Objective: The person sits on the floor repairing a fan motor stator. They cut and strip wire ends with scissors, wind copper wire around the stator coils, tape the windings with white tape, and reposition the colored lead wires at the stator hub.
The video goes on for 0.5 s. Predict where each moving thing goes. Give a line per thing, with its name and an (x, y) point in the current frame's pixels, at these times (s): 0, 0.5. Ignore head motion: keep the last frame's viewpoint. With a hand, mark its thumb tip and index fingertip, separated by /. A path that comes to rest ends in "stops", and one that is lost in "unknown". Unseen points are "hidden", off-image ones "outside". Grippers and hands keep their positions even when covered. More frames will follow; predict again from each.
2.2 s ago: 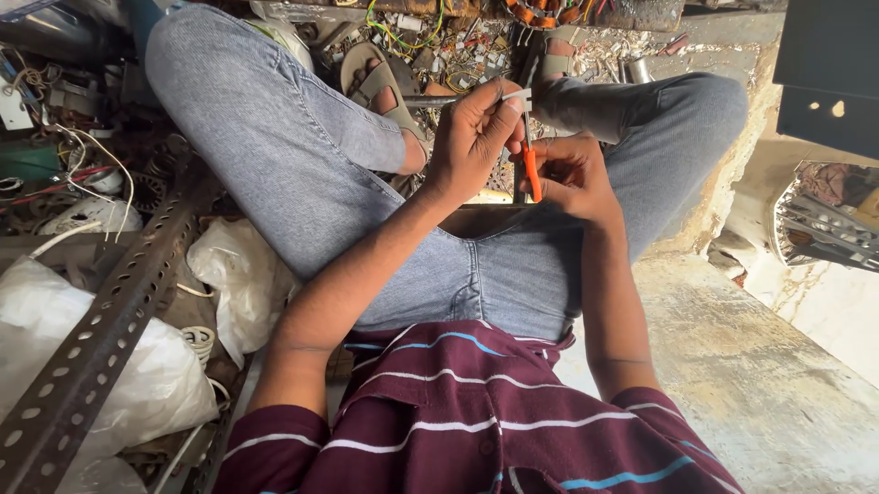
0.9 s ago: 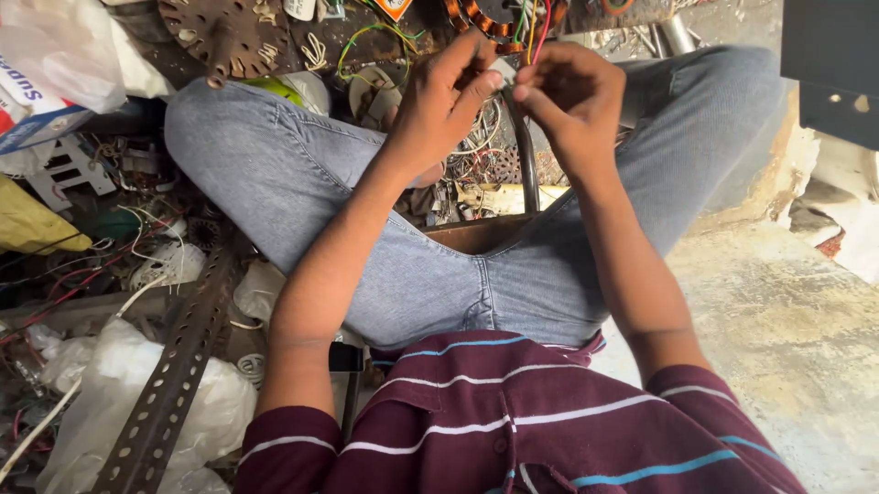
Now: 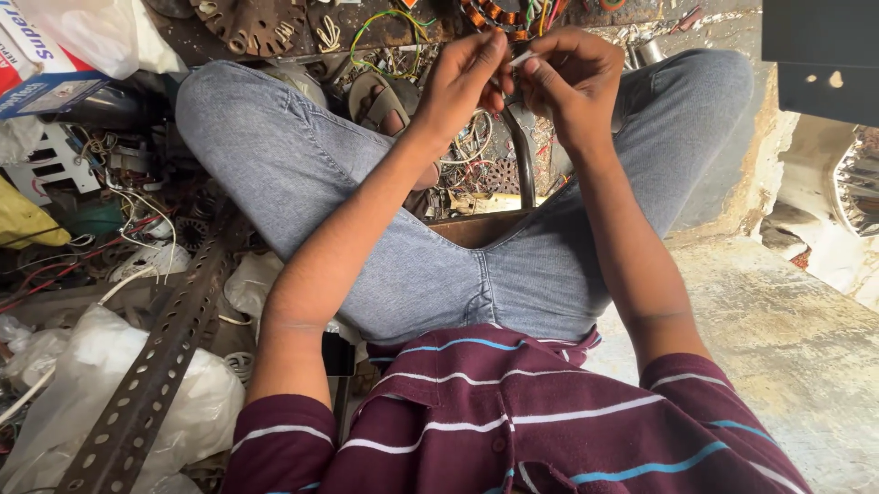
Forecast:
left hand: (502, 44)/(510, 67) (517, 57)/(513, 54)

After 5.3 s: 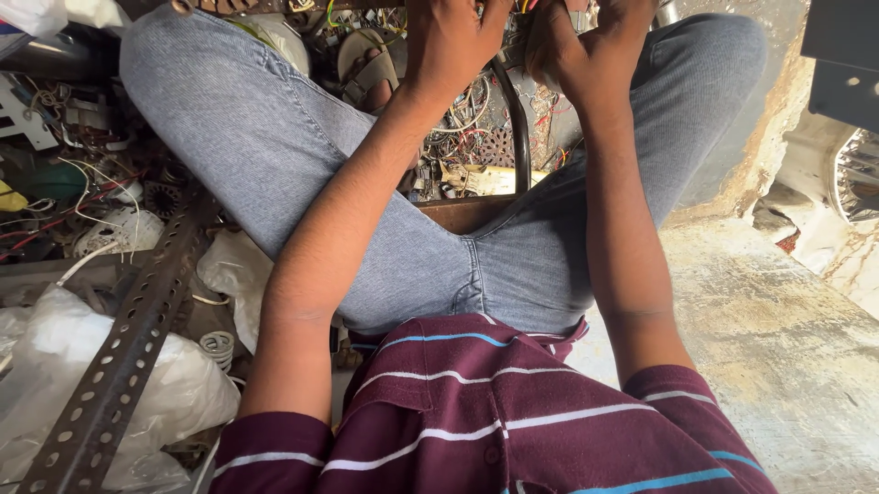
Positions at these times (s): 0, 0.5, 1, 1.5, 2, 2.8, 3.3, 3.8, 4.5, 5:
copper-wound fan stator with lead wires: (522, 4) outside (586, 40) (574, 106) (568, 111) (550, 171) (534, 170) (537, 178) (531, 170) (524, 176)
right hand: (558, 7)/outside (575, 0)/outside (564, 65)/(585, 35) (546, 115)/(549, 110) (532, 119)/(542, 116) (570, 203)/(562, 201) (551, 160)/(549, 155) (561, 164)/(563, 159) (588, 157)/(592, 161) (542, 147)/(550, 145)

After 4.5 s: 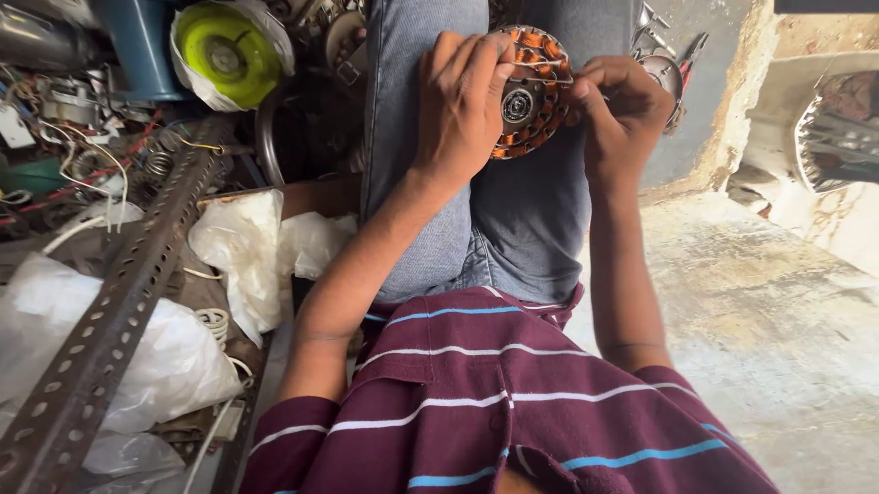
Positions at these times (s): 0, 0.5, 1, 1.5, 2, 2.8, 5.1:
copper-wound fan stator with lead wires: (519, 93) (513, 101) (509, 96) (515, 97) (517, 103) (529, 97) (526, 111)
left hand: (509, 57)/(509, 51) (506, 74)/(510, 64) (514, 64)/(508, 57) (518, 76)/(514, 64) (516, 80)/(524, 67) (512, 103)/(516, 102) (508, 66)/outside
right hand: (573, 81)/(577, 87) (529, 68)/(537, 63) (533, 68)/(534, 58) (543, 61)/(552, 62) (539, 77)/(550, 78) (561, 81)/(576, 84) (546, 35)/(566, 21)

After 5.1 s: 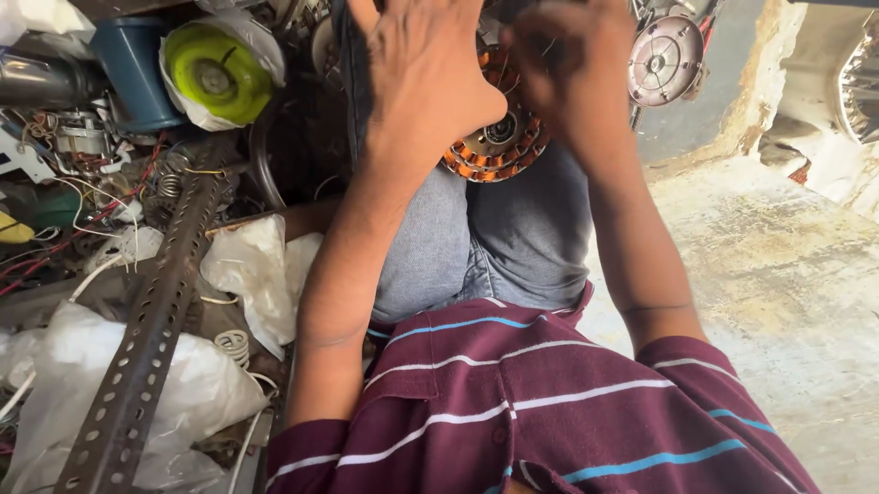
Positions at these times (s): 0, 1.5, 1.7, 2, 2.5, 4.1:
left hand: (472, 72)/outside (475, 84)/outside (482, 86)/(489, 4) (494, 83)/(488, 17) (490, 85)/(498, 23) (458, 146)/(455, 139)
right hand: (507, 41)/(527, 23) (514, 65)/(531, 48) (516, 63)/(518, 44) (514, 65)/(510, 50) (530, 68)/(511, 55) (557, 77)/(559, 69)

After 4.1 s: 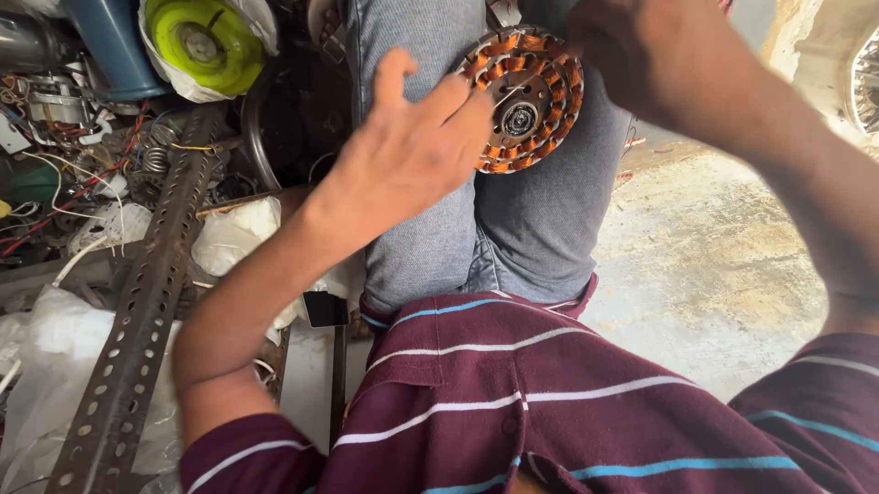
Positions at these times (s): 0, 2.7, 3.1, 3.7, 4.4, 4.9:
orange-handled scissors: hidden hidden (670, 43) (576, 153) (558, 132) (561, 138)
copper-wound fan stator with lead wires: (518, 102) (548, 79) (537, 87) (532, 78) (519, 86) (519, 93)
left hand: (470, 133)/(466, 126) (515, 155)/(580, 30) (507, 72)/(513, 66) (529, 92)/(516, 88) (514, 108)/(498, 114) (510, 114)/(499, 122)

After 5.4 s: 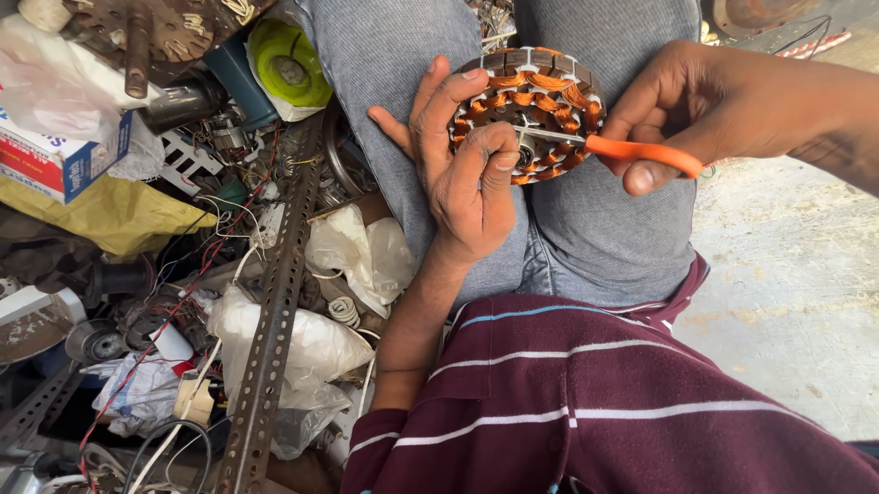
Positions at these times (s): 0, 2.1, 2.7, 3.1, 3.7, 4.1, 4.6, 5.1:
orange-handled scissors: (599, 144) hidden hidden outside stops
copper-wound fan stator with lead wires: (526, 117) (619, 138) (446, 35) (457, 30) outside outside outside outside
left hand: (505, 150)/(517, 145) (605, 181)/(691, 108) (363, 137)/outside (355, 9)/outside outside outside outside outside

